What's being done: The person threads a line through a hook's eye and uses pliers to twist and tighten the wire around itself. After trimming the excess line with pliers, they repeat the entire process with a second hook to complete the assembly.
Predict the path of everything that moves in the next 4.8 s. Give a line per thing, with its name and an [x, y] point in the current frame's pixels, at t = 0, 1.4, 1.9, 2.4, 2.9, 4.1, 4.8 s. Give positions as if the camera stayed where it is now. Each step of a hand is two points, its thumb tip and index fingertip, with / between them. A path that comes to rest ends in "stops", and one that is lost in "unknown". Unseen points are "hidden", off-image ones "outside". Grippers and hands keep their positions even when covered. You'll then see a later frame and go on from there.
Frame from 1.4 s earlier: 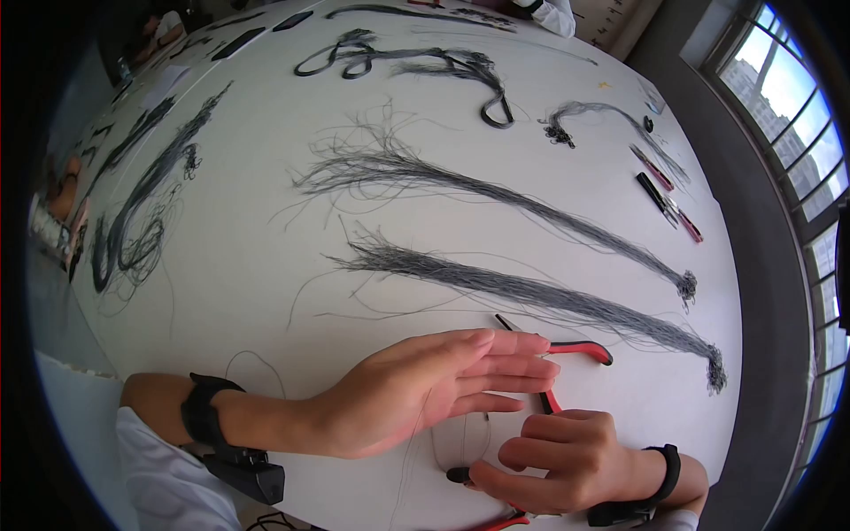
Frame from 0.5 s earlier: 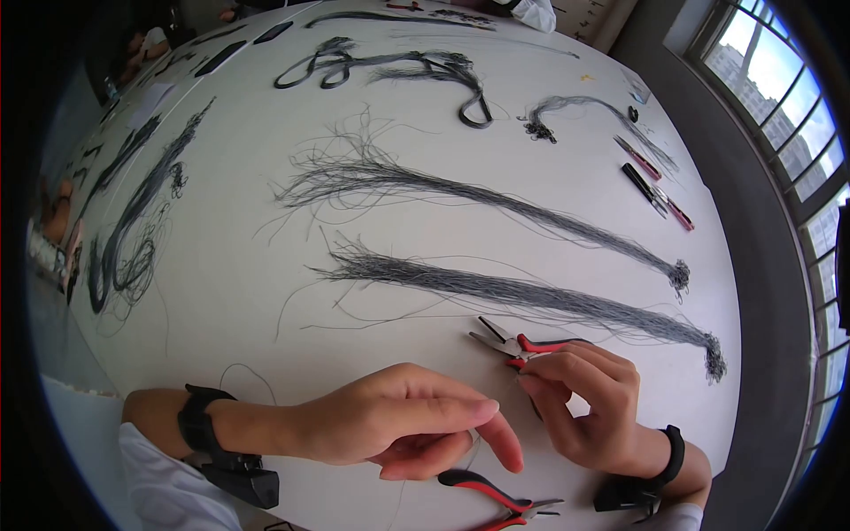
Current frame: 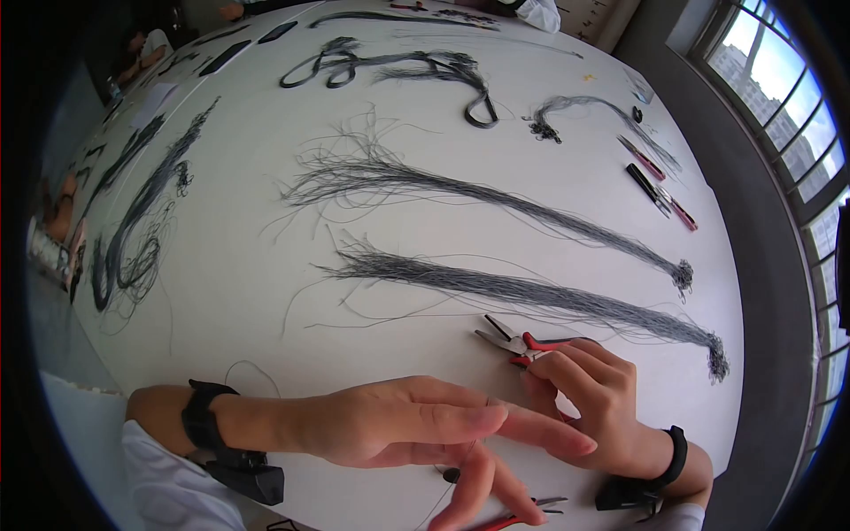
red and black pliers: [526, 349] [526, 349] [526, 349] [526, 349] [526, 349] [553, 344] [526, 375]
small metal fishing hook: [525, 369] [489, 411] [496, 406] [502, 401] [502, 409] [467, 333] [477, 359]
thin gray fishing line: [486, 404] [474, 399] [476, 395] [475, 394] [476, 397] [437, 335] [455, 358]
left hand: [502, 407]/[563, 462] [464, 424]/[477, 450] [482, 421]/[482, 448] [480, 416]/[492, 437] [480, 422]/[484, 456] [450, 348]/[464, 375] [467, 371]/[484, 381]
right hand: [531, 383]/[532, 375] [517, 423]/[505, 407] [521, 413]/[503, 391] [518, 405]/[510, 386] [513, 411]/[509, 398] [548, 373]/[559, 353] [505, 397]/[540, 369]

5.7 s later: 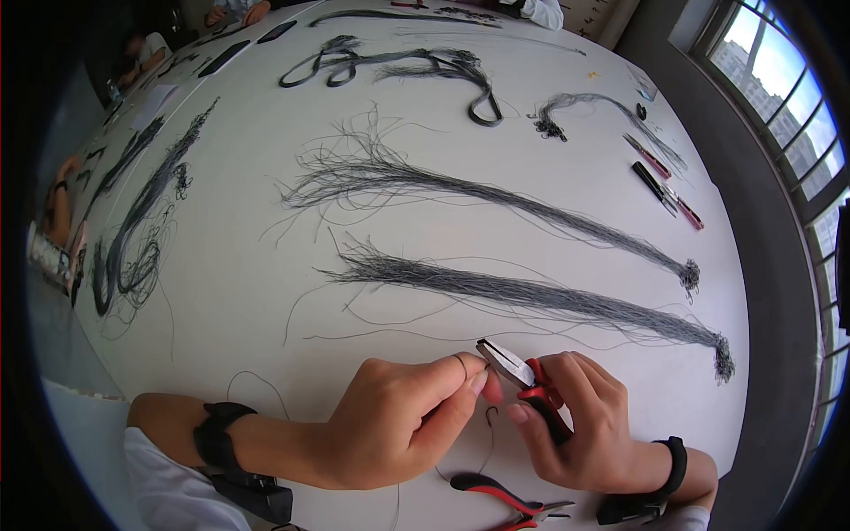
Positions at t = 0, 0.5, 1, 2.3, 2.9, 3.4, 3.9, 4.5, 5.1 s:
red and black pliers: [533, 384] [534, 382] [536, 366] [547, 407] [536, 414] [530, 423] [535, 418] [535, 429] [544, 424]
small metal fishing hook: [487, 365] [489, 366] [488, 354] [504, 412] [503, 429] hidden hidden hidden [504, 436]
thin gray fishing line: [462, 366] [460, 366] [457, 358] [483, 399] [474, 420] [474, 432] [482, 410] [474, 432] [480, 408]
left hand: [474, 377]/[488, 387] [477, 381]/[487, 391] [471, 370]/[475, 395] [497, 412]/[490, 457] [478, 435]/[482, 433] [485, 448]/[482, 444] [487, 450]/[477, 446] [490, 458]/[476, 456] [493, 451]/[487, 459]
right hand: [508, 408]/[535, 383] [511, 408]/[535, 383] [515, 392]/[538, 364] [535, 414]/[526, 399] [522, 430]/[515, 417] [515, 443]/[502, 430] [513, 442]/[506, 434] [511, 451]/[508, 440] [518, 447]/[521, 438]

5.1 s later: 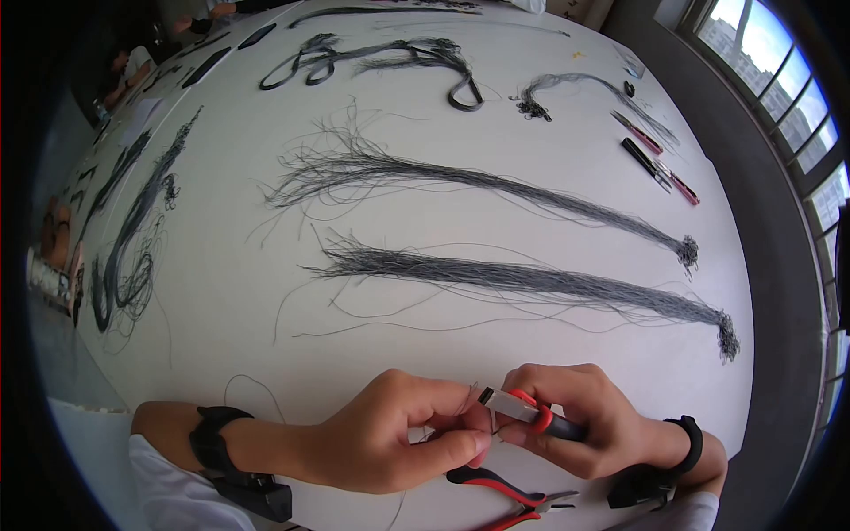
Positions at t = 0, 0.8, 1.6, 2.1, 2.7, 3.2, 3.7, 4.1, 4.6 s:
red and black pliers: [534, 414] [545, 411] [532, 413] [527, 424] [537, 385] [533, 348] [527, 362] [527, 359] [534, 365]
small metal fishing hook: [494, 427] [497, 416] [468, 403] [502, 407] [487, 399] [471, 333] [476, 349] [476, 352] [485, 365]
thin gray fishing line: [467, 398] [462, 394] [462, 377] [466, 383] [462, 375] [427, 339] [437, 347] [436, 351] [468, 370]
left hand: [482, 444]/[478, 451] [480, 420]/[500, 445] [476, 428]/[489, 409] [485, 412]/[500, 421] [476, 400]/[498, 416] [448, 351]/[475, 368] [461, 367]/[481, 373] [460, 372]/[480, 384] [482, 383]/[495, 426]
right hand: [511, 437]/[513, 429] [535, 423]/[505, 398] [529, 422]/[513, 408] [526, 419]/[513, 392] [516, 402]/[513, 363] [507, 389]/[531, 338] [504, 388]/[528, 361] [504, 381]/[531, 356] [508, 388]/[531, 359]

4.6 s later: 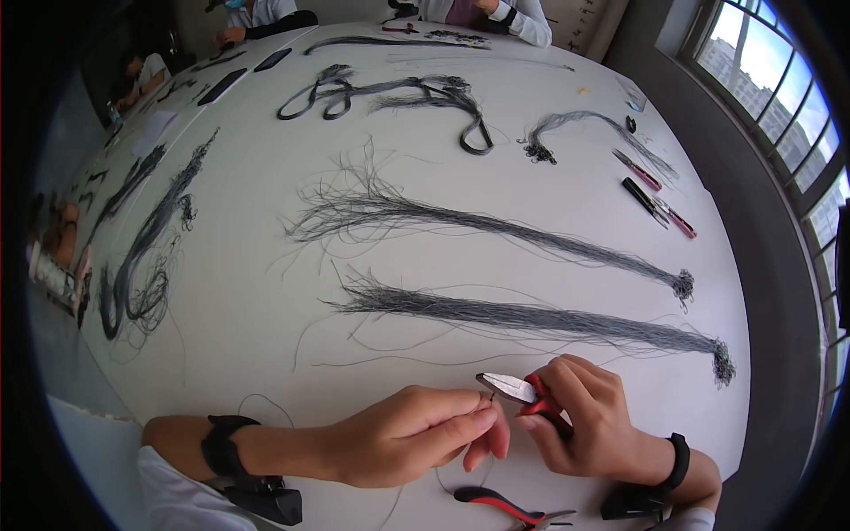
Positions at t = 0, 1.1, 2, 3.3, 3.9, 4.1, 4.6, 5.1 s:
red and black pliers: [537, 396] [542, 389] [553, 369] [524, 391] [532, 397] stops
small metal fishing hook: [493, 396] [501, 374] [517, 349] hidden hidden [481, 391] [487, 389] [487, 387]
thin gray fishing line: [478, 400] [478, 407] [458, 444] [388, 352] [429, 432] [435, 368] [464, 383] [463, 386]
left hand: [491, 410]/[501, 449] [495, 406]/[485, 471] [496, 476]/[558, 494] [418, 387]/[486, 266] outside/[564, 371] [456, 389]/[500, 313] [468, 398]/[486, 426] [472, 395]/[453, 447]
right hand: [512, 415]/[534, 390] [524, 412]/[537, 394] [533, 388]/[554, 374] [512, 410]/[534, 391] [513, 402]/[537, 388] [509, 416]/[533, 398] stops

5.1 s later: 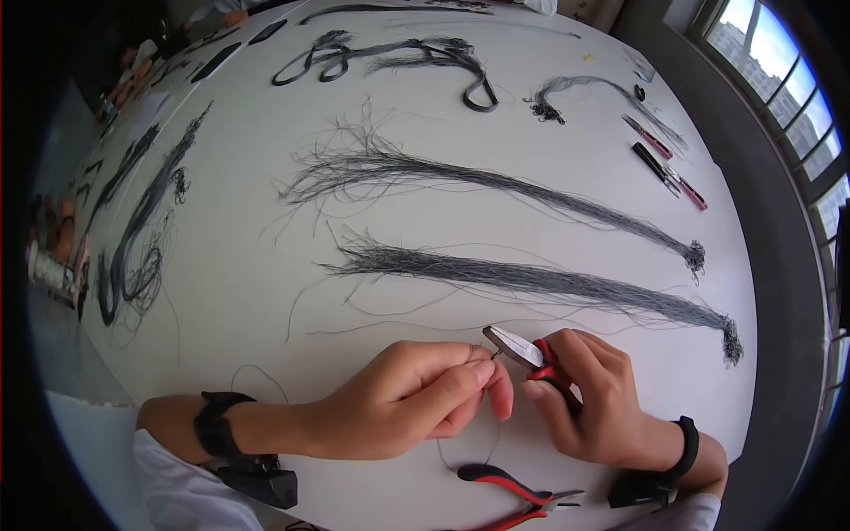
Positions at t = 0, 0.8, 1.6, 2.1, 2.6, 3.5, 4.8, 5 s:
red and black pliers: [542, 364] [537, 363] [547, 358] [541, 365] [542, 364] [542, 356] [532, 338] [540, 337]
small metal fishing hook: [495, 354] [484, 353] [485, 331] [492, 349] [488, 352] [490, 347] [510, 374] [520, 376]
thin gray fishing line: [469, 353] [462, 347] [454, 332] [465, 344] [463, 346] [466, 345] [446, 345] [449, 350]
left hand: [479, 364]/[457, 422] [472, 362]/[467, 412] [463, 343]/[451, 389] [474, 362]/[467, 400] [471, 361]/[469, 406] [477, 362]/[465, 401] [477, 384]/[487, 377] [482, 386]/[491, 379]
right hand: [519, 387]/[545, 366] [519, 388]/[544, 363] [515, 397]/[546, 353] [521, 392]/[541, 365] [519, 390]/[541, 360] [524, 375]/[547, 348] [542, 366]/[544, 311] [531, 384]/[548, 337]

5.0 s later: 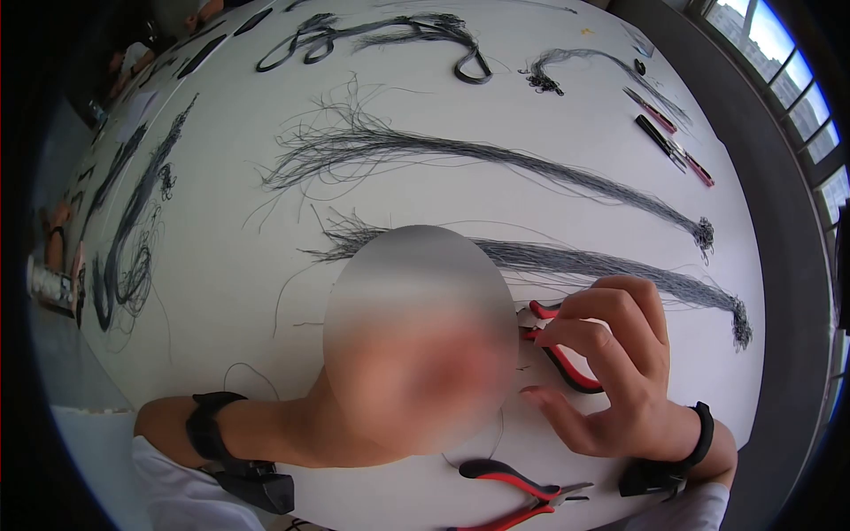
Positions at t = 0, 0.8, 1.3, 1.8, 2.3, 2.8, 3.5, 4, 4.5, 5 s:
red and black pliers: [537, 496] [537, 496] [537, 496] [537, 496] [536, 496] [494, 452] [495, 362] [488, 372] [487, 371] [453, 339]
small metal fishing hook: [523, 368] [525, 398] [556, 318] [592, 282] [598, 267] [594, 280] [561, 322] [555, 324] [556, 319] [512, 271]
thin gray fishing line: [443, 340] [456, 360] [495, 292] [402, 217] [349, 304] [380, 245] [379, 245] [388, 259] [388, 266] [366, 258]
left hand: [480, 380]/[491, 371] [488, 395]/[507, 389] [431, 231]/[419, 287] [163, 106]/[138, 122] outside/[532, 482] outside/[468, 455] [480, 391]/[489, 383] [468, 409]/[489, 383] [467, 406]/[483, 394] [440, 372]/[478, 361]
right hand: [536, 375]/[553, 323] [535, 410]/[531, 413] [572, 321]/[569, 334] [601, 303]/[585, 307] [614, 280]/[600, 282] [603, 287]/[597, 290] [575, 335]/[585, 324] [570, 336]/[580, 321] [569, 333]/[580, 317] [556, 358]/[590, 305]

